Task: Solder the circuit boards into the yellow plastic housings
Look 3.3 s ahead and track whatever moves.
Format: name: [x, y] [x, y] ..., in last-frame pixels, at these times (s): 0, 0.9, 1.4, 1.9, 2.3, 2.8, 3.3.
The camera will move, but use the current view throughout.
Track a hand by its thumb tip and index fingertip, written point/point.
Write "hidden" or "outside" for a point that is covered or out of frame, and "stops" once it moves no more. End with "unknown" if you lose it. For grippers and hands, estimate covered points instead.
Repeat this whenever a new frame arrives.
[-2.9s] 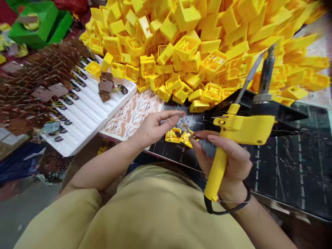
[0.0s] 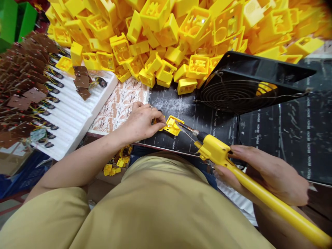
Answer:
yellow soldering gun: hidden [204, 155] [212, 155] [205, 154] [214, 146] [207, 145] [211, 146]
left hand: [163, 124]/[161, 126] [162, 125]/[162, 127] [162, 124]/[163, 126] [162, 123]/[162, 126] [165, 121]/[164, 123] [168, 117]/[166, 121] [168, 117]/[166, 120]

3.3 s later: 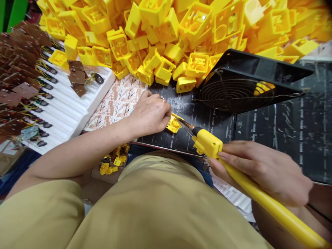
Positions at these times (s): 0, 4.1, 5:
yellow soldering gun: [210, 145] hidden [205, 115]
yellow plastic housing: [174, 124] [174, 124] [166, 126]
yellow plastic housing: hidden [161, 103] [141, 113]
left hand: [167, 115]/[164, 118] [158, 117]/[166, 103] [158, 131]/[164, 126]

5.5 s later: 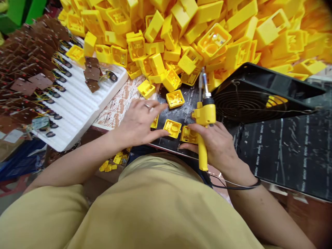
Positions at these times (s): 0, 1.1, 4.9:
yellow soldering gun: [205, 116] [203, 119] [222, 123]
yellow plastic housing: [154, 121] [160, 126] [167, 130]
yellow plastic housing: [189, 135] [190, 137] [197, 134]
bunch of brown wired circuit boards: [92, 73] [91, 73] [120, 81]
left hand: [168, 134]/[164, 109] [96, 77]/[88, 72] [161, 123]/[159, 124]
right hand: [182, 140]/[187, 127] [178, 140]/[183, 128] [201, 145]/[201, 125]

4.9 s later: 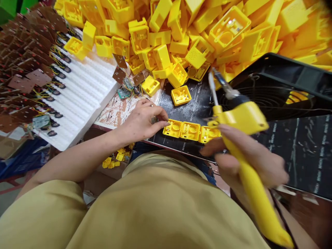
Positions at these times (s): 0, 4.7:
yellow soldering gun: [240, 123] [225, 155]
yellow plastic housing: [173, 129] [164, 131]
right hand: [213, 146]/[214, 126] [228, 169]/[235, 159]

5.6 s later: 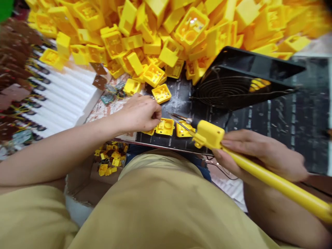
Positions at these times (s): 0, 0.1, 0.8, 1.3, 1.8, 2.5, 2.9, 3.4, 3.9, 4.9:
yellow soldering gun: [210, 136] [208, 128] [212, 124] [204, 132] [196, 136] [201, 135] [201, 134] [204, 140] [238, 125] [232, 129]
left hand: [155, 120]/[154, 122] [156, 119]/[155, 119] [159, 123]/[161, 126] [158, 124]/[157, 129] [157, 128]/[157, 131] [158, 127]/[155, 131] [158, 127]/[155, 131] [158, 128]/[156, 131] [158, 128]/[157, 131] [159, 126]/[157, 129]
right hand: [209, 149]/[216, 148] [209, 141]/[221, 138] [215, 134]/[228, 116] [201, 145]/[209, 134] [199, 153]/[190, 152] [203, 150]/[194, 151] [200, 150]/[195, 151] [202, 155]/[200, 157] [258, 149]/[256, 114] [217, 143]/[244, 122]

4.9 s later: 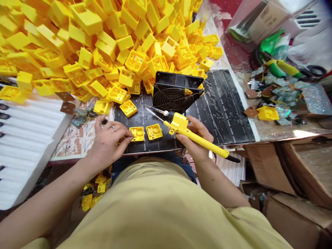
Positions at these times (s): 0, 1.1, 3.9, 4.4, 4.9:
yellow soldering gun: [179, 124] [182, 121] [183, 122] [156, 121] [159, 118]
yellow plastic housing: [137, 134] [137, 134] [137, 137] [119, 146] [119, 146]
yellow plastic housing: [154, 131] [154, 131] [154, 131] [147, 136] [146, 135]
bunch of brown wired circuit boards: [71, 108] [71, 108] [71, 108] [65, 102] [77, 120]
left hand: [130, 135]/[129, 139] [130, 138]/[130, 142] [136, 143]/[135, 127] [91, 122]/[98, 119] [91, 109]/[88, 109]
right hand: [173, 137]/[184, 118] [191, 123]/[183, 114] [169, 139]/[165, 139] [151, 143]/[147, 135] [152, 141]/[147, 132]

